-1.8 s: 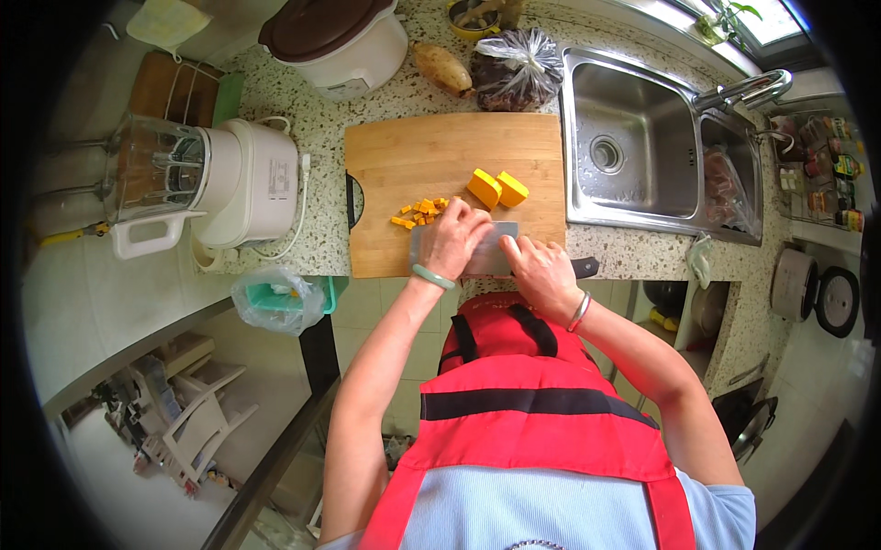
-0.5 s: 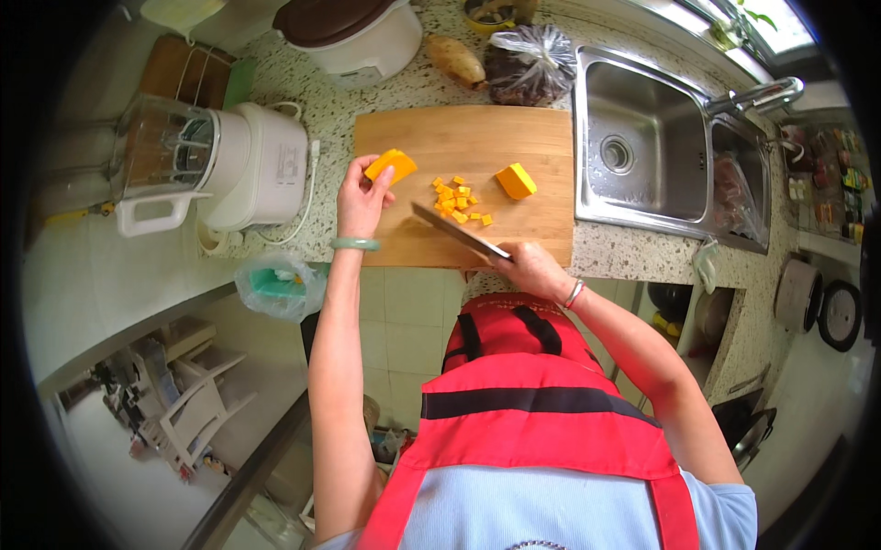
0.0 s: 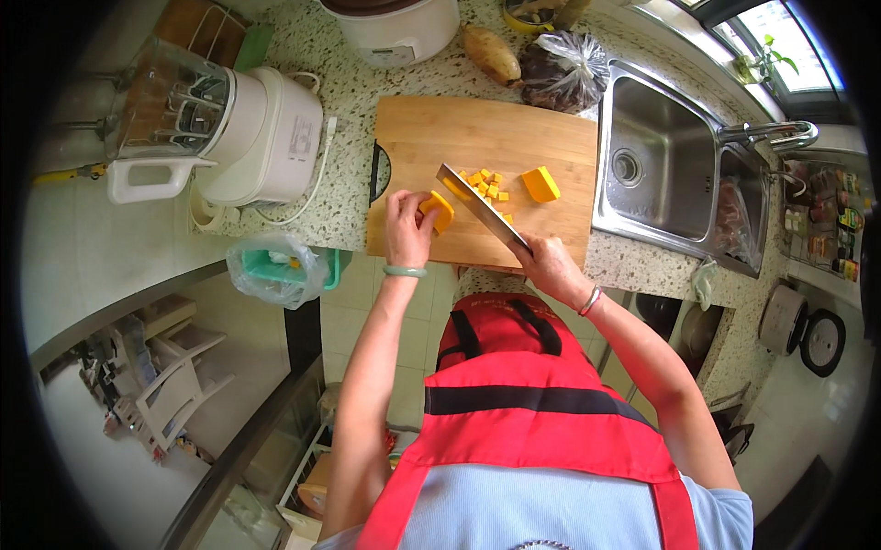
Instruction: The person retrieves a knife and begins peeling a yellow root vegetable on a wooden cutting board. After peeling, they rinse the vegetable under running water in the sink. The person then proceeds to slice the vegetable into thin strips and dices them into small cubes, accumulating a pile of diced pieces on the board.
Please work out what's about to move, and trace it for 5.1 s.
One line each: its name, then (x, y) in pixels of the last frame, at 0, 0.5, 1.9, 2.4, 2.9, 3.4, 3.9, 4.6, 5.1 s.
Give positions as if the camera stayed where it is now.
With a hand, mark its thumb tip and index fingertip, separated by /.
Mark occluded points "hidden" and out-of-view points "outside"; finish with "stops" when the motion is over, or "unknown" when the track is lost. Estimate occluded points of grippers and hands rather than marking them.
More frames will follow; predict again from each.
steel cleaver with black handle: (485, 212) (489, 227) (481, 232) (473, 227) (472, 224) (468, 229) (463, 225) (466, 230) (466, 244)
orange-yellow vegetable chunk: (436, 210) (454, 216) stops
left hand: (435, 210)/(428, 196) (454, 220)/(447, 217) (449, 223)/(442, 222) (449, 226)/(444, 225) (447, 225)/(441, 223) (443, 225)/(439, 224) (443, 224)/(438, 222) (451, 229)/(447, 226) (402, 213)/(399, 208)
right hand: (513, 245)/(516, 246) (515, 254)/(516, 249) (507, 262)/(513, 262) (502, 262)/(513, 268) (500, 258)/(508, 262) (500, 266)/(511, 271) (494, 262)/(499, 261) (498, 257)/(504, 258) (513, 268)/(509, 246)

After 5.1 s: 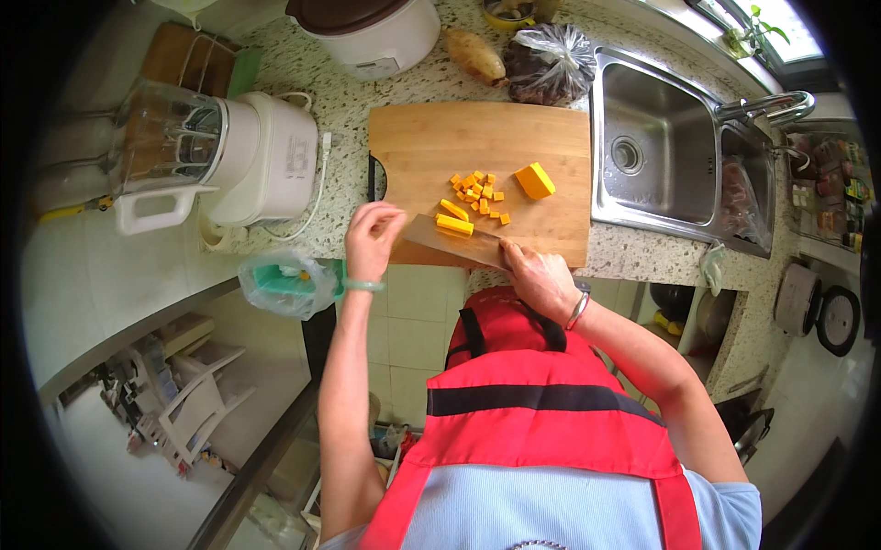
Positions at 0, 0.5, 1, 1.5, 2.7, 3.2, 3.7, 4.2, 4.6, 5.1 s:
steel cleaver with black handle: (467, 246) (465, 255) (515, 239) (495, 232) (497, 228) (498, 227) (489, 232) (495, 231) (493, 231) (478, 227)
left hand: (402, 221)/(398, 216) (442, 218)/(445, 204) (453, 230)/(453, 209) (446, 233)/(438, 217) (462, 232)/(445, 212) (438, 215)/(439, 200) (459, 236)/(442, 210) (464, 234)/(446, 212) (462, 236)/(446, 215) (455, 229)/(443, 211)
right hand: (515, 266)/(509, 245) (513, 274)/(505, 248) (542, 280)/(539, 266) (526, 270)/(522, 255) (528, 264)/(525, 254) (529, 265)/(524, 255) (520, 268)/(516, 259) (525, 265)/(526, 258) (525, 266)/(533, 268) (506, 260)/(515, 263)

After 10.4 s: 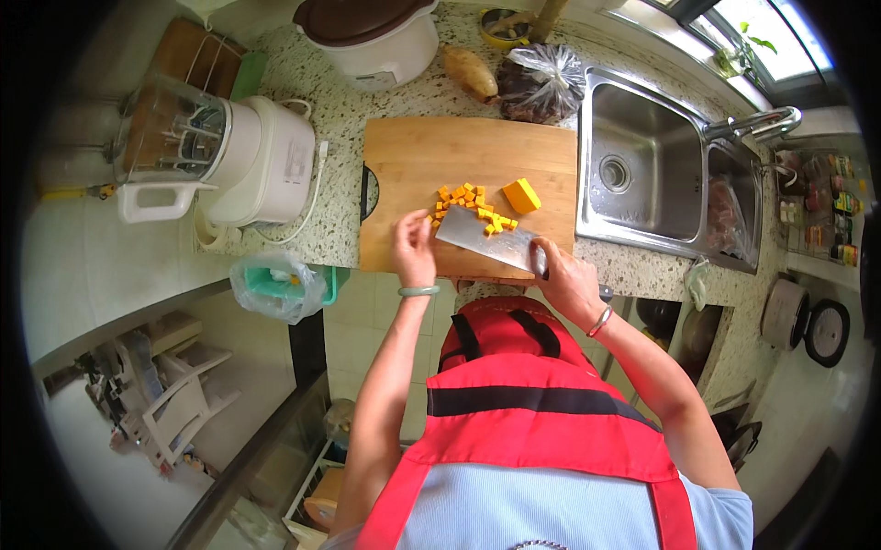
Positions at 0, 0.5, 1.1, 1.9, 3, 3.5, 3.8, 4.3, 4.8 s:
steel cleaver with black handle: (496, 242) (503, 254) (508, 273) (476, 234) (473, 251) (456, 242) (456, 233) (462, 237) (457, 229)
orange-yellow vegetable chunk: (520, 197) (520, 197) (522, 197) (431, 238) (441, 239) (443, 236) (443, 243) (442, 245) (438, 236)
left hand: (431, 225)/(425, 212) (475, 222)/(480, 213) (525, 209)/(522, 179) (441, 248)/(421, 226) (443, 238)/(434, 239) (445, 246)/(437, 247) (447, 246)/(441, 243) (450, 252)/(437, 237) (445, 245)/(431, 235)
right hand: (536, 272)/(536, 243) (528, 269)/(519, 240) (533, 293)/(525, 264) (502, 266)/(506, 270) (506, 284)/(512, 284) (485, 270)/(492, 272) (486, 260)/(499, 267) stops

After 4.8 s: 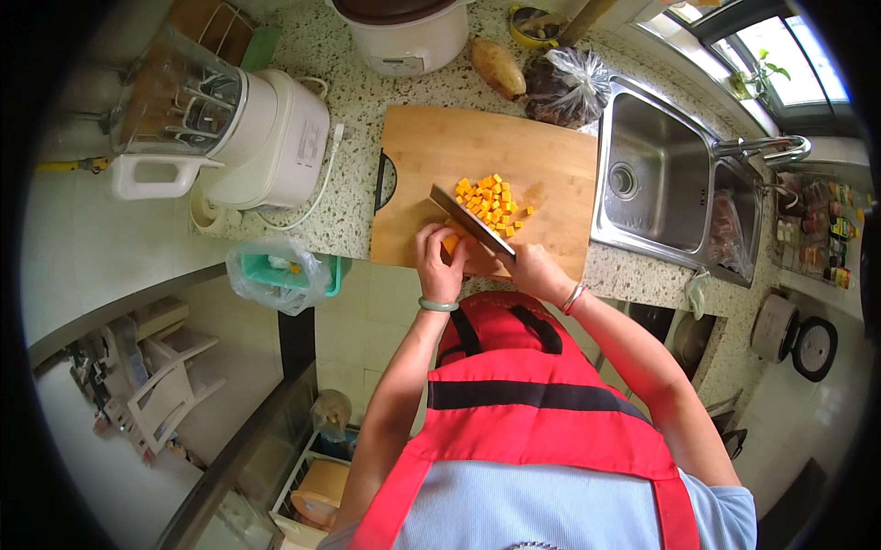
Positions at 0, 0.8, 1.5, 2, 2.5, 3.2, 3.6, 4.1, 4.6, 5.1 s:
steel cleaver with black handle: (474, 224) (482, 239) (483, 234) (463, 244) (479, 250) (496, 270) (517, 260) (512, 252) stops
orange-yellow vegetable chunk: (456, 231) (460, 229) (459, 238) (460, 228) (474, 228) (465, 228) (465, 230) (457, 233) (461, 231) (465, 229)
flat orange-yellow vegetable slab: (449, 245) (414, 207) stops
left hand: (460, 240)/(448, 229) (451, 235)/(442, 232) (454, 235)/(446, 236) (446, 237)/(441, 235) (422, 227)/(417, 222) (455, 233)/(472, 216) (455, 243)/(465, 220) (451, 250)/(452, 219) (461, 243)/(452, 221) (468, 239)/(460, 234)
right hand: (501, 258)/(511, 259) (512, 271)/(521, 274) (508, 271)/(522, 284) (501, 271)/(504, 266) (523, 277)/(521, 259) (539, 287)/(531, 256) (554, 298)/(550, 277) (536, 292)/(533, 289) (531, 279)/(531, 275) (535, 282)/(540, 284)

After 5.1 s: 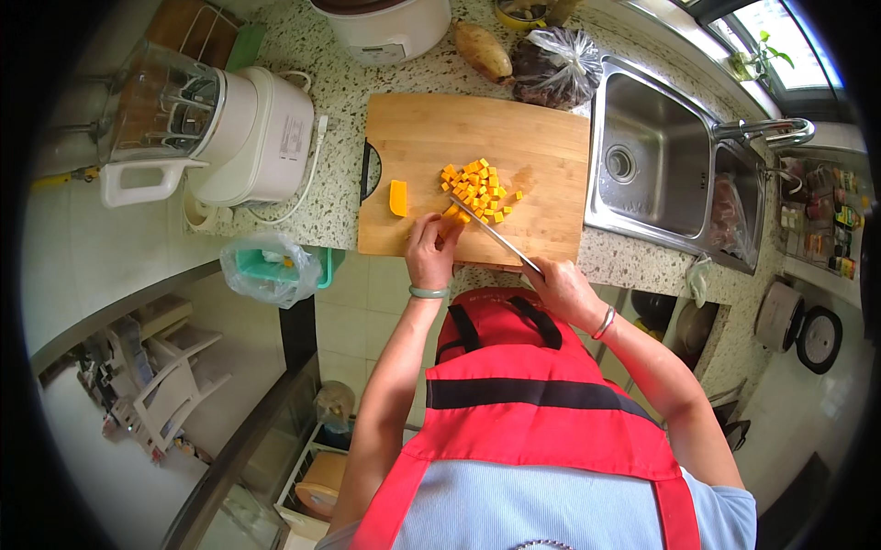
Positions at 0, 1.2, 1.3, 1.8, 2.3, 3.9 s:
steel cleaver with black handle: (497, 235) (490, 230) (490, 232) (474, 227) (486, 225) (478, 229)
right hand: (526, 270)/(532, 272) (521, 266)/(528, 268) (521, 267)/(529, 271) (507, 259)/(517, 264) (519, 257)/(527, 260) (509, 263)/(519, 269)

